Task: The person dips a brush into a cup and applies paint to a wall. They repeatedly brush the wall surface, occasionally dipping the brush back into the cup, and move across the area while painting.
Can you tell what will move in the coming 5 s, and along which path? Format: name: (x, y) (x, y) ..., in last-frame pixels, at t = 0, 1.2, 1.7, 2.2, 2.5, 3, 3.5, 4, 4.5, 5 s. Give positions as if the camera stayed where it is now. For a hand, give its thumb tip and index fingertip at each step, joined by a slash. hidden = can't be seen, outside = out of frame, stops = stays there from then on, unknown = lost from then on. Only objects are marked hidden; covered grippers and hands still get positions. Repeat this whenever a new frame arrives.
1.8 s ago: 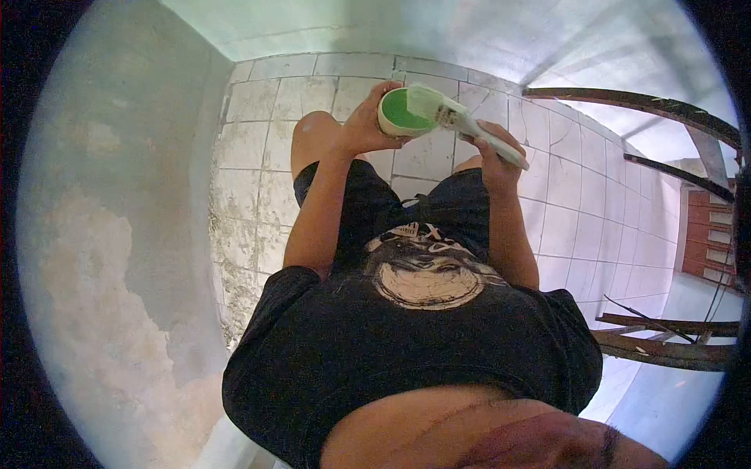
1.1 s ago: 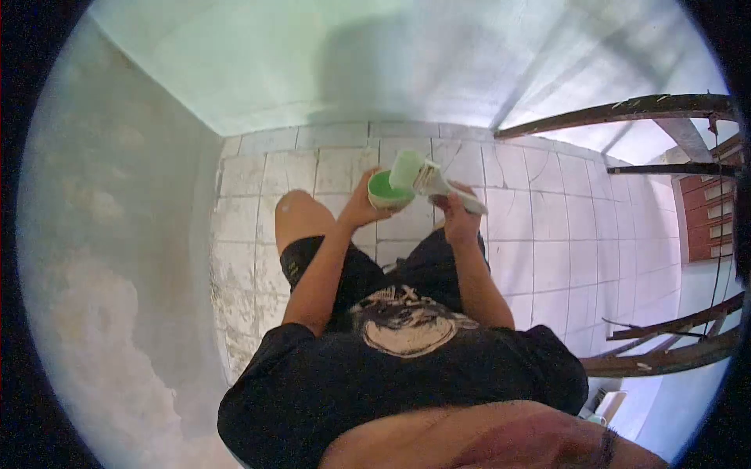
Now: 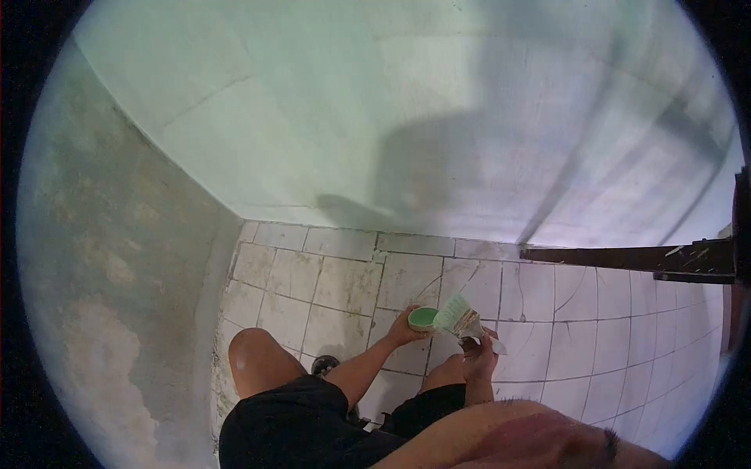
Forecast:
white paint cup: (424, 319) (412, 334) stops
white-handled paintbrush: (465, 322) (444, 331) (432, 233) (372, 15) (388, 33) outside (397, 132) (367, 39) (416, 178) (408, 126)
left hand: (427, 335)/(422, 307) (380, 281)/(377, 263) (358, 189)/(364, 186) (339, 196)/(343, 190) (337, 191)/(343, 185) (347, 195)/(352, 189) (353, 199)/(358, 194) (357, 199)/(361, 193) (341, 200)/(346, 194) (344, 202)/(351, 194)
right hand: (485, 335)/(483, 328) (470, 352)/(464, 340) (454, 254)/(453, 247) (375, 32)/(396, 25) (384, 54)/(401, 50) outside (396, 125)/(403, 135) (343, 16)/(357, 22) (414, 178)/(418, 182) (402, 138)/(412, 141)

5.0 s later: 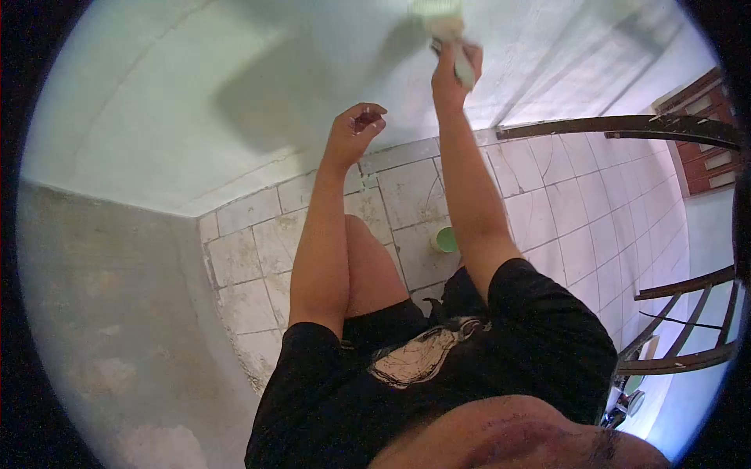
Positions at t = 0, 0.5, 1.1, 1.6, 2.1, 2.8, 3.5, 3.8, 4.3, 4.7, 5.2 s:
white-handled paintbrush: (449, 32) (438, 87) (430, 135) (447, 71) (425, 119) outside outside (444, 15) (434, 45) (462, 53) (440, 74)
left hand: (380, 124)/(383, 114) (377, 132)/(378, 121) (385, 138)/(387, 127) (397, 144)/(399, 133) (391, 147)/(392, 138) (402, 139)/(403, 130) (393, 141)/(393, 134) (393, 142)/(393, 135) (383, 149)/(384, 145) (407, 157)/(405, 154) (418, 175)/(409, 173)
right hand: (447, 43)/(454, 46) (438, 84)/(442, 84) (430, 131)/(435, 131) (447, 78)/(455, 79) (426, 115)/(428, 117) (446, 14)/(449, 19) outside (444, 13)/(451, 18) (432, 53)/(439, 59) (467, 62)/(474, 59) (432, 83)/(445, 80)

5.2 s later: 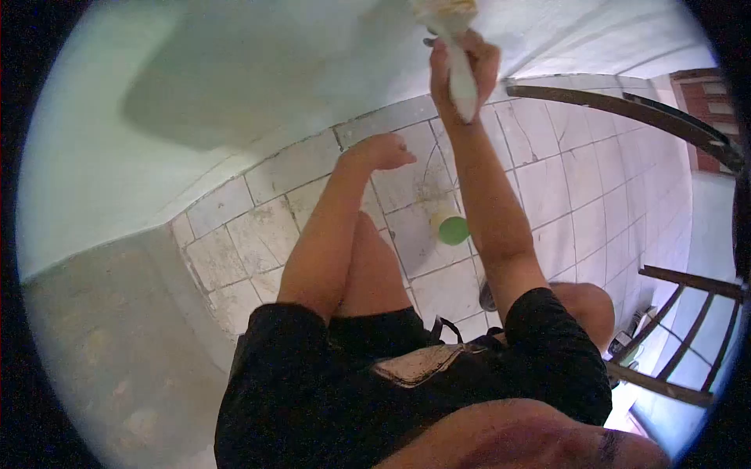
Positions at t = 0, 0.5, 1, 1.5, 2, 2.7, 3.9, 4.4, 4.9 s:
white-handled paintbrush: (452, 29) (426, 104) (441, 79) (437, 116) (414, 93) (408, 103) (396, 107) (403, 106) (413, 81)
left hand: (414, 162)/(401, 156) (405, 177)/(386, 168) (345, 176)/(333, 174) (321, 199)/(312, 197) (326, 226)/(320, 223) (317, 236)/(313, 235) (303, 233)/(299, 232) (310, 225)/(305, 223) (311, 211)/(306, 210)
right hand: (438, 45)/(461, 40) (425, 112)/(431, 109) (435, 77)/(443, 78) (438, 127)/(443, 120) (424, 118)/(413, 109) (421, 128)/(409, 119) (410, 124)/(399, 116) (419, 119)/(404, 114) (425, 107)/(413, 99)

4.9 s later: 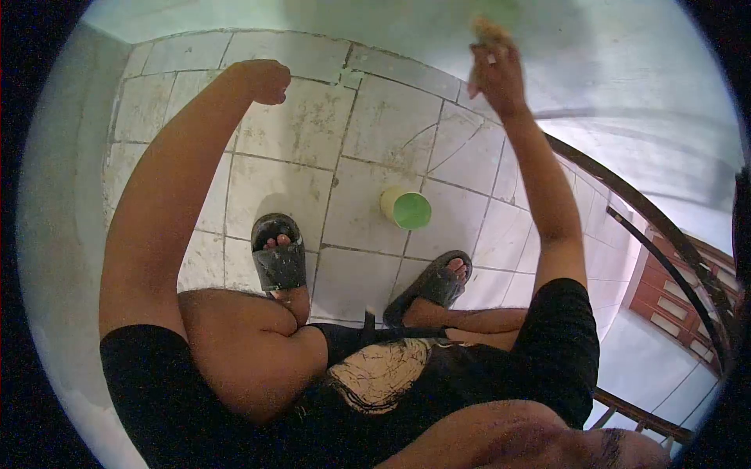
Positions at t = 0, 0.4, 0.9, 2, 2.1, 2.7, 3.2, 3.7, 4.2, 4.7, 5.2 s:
white-handled paintbrush: (487, 35) (446, 51) (456, 48) (464, 49) (489, 41) (434, 76) hidden outside hidden hidden outside
left hand: (275, 94)/(270, 91) (257, 107)/(250, 103) (283, 102)/(275, 96) (282, 123)/(274, 116) (283, 121)/(277, 113) (290, 125)/(285, 118) (312, 91)/(311, 82) (312, 96)/(307, 87) (314, 104)/(312, 91) (303, 110)/(299, 99) (318, 108)/(313, 97)
right hand: (476, 66)/(475, 49) (446, 78)/(440, 66) (445, 81)/(442, 66) (471, 73)/(463, 60) (493, 63)/(486, 48) (430, 102)/(425, 90) unknown

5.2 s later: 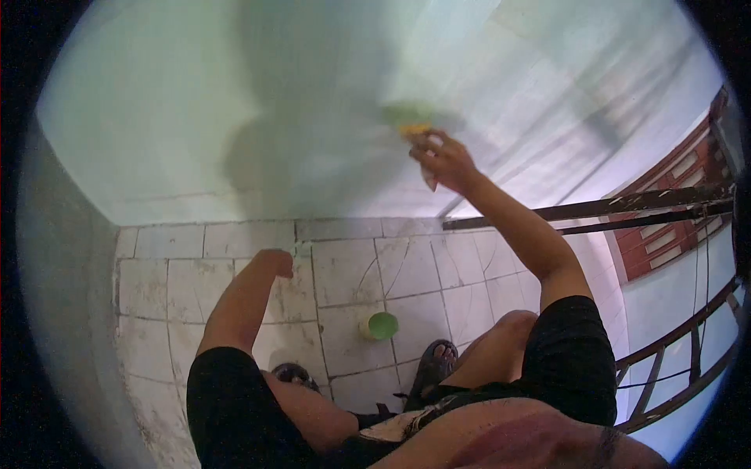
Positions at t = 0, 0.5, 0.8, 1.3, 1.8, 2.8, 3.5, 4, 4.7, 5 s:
white-handled paintbrush: (414, 130) (482, 95) (375, 188) (354, 232) (358, 218) (364, 189) (353, 221) (407, 131) (393, 145) outside
left hand: (290, 277)/(283, 270) (294, 252)/(285, 246) (288, 264)/(279, 256) (272, 273)/(260, 270) (265, 273)/(252, 271) (278, 272)/(267, 268) (267, 285)/(257, 280) (263, 300)/(254, 292) (287, 281)/(276, 272) (298, 280)/(286, 268)
right hand: (424, 163)/(416, 153) (460, 74)/(463, 67) (381, 218)/(376, 210) (358, 251)/(353, 242) (363, 236)/(358, 229) (368, 215)/(360, 207) (356, 241)/(349, 229) (407, 145)/(403, 138) (404, 153)/(399, 150) outside

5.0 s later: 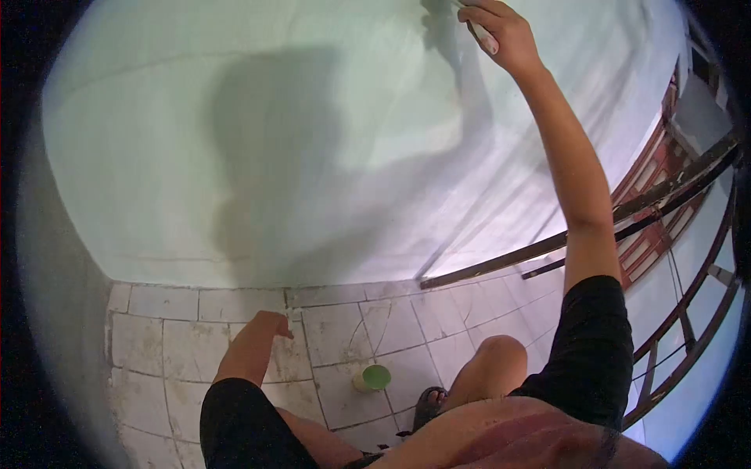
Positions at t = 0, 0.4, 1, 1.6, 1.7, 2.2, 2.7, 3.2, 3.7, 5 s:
white paint cup: (372, 378) (372, 378) (372, 378) (372, 378) (372, 378) (372, 378) (368, 378) (373, 375) (363, 340) (358, 328)
white-handled paintbrush: (473, 21) (391, 195) (415, 159) (396, 279) (402, 274) (408, 277) (406, 288) (407, 290) (413, 284) (372, 322)
left hand: (293, 340)/(280, 330) (276, 349)/(264, 339) (282, 347)/(271, 338) (293, 372)/(288, 360) (319, 378)/(320, 360) (367, 399)/(372, 358) (360, 395)/(366, 365) (363, 387)/(372, 365) (354, 352)/(357, 323) (360, 345)/(355, 314)
right hand: (472, 27)/(460, 16) (413, 200)/(402, 197) (421, 185)/(409, 174) (406, 286)/(398, 285) (408, 280)/(405, 278) (412, 281)/(409, 277) (408, 291)/(406, 287) (410, 293)/(407, 289) (419, 285)/(414, 279) (379, 324)/(372, 320)

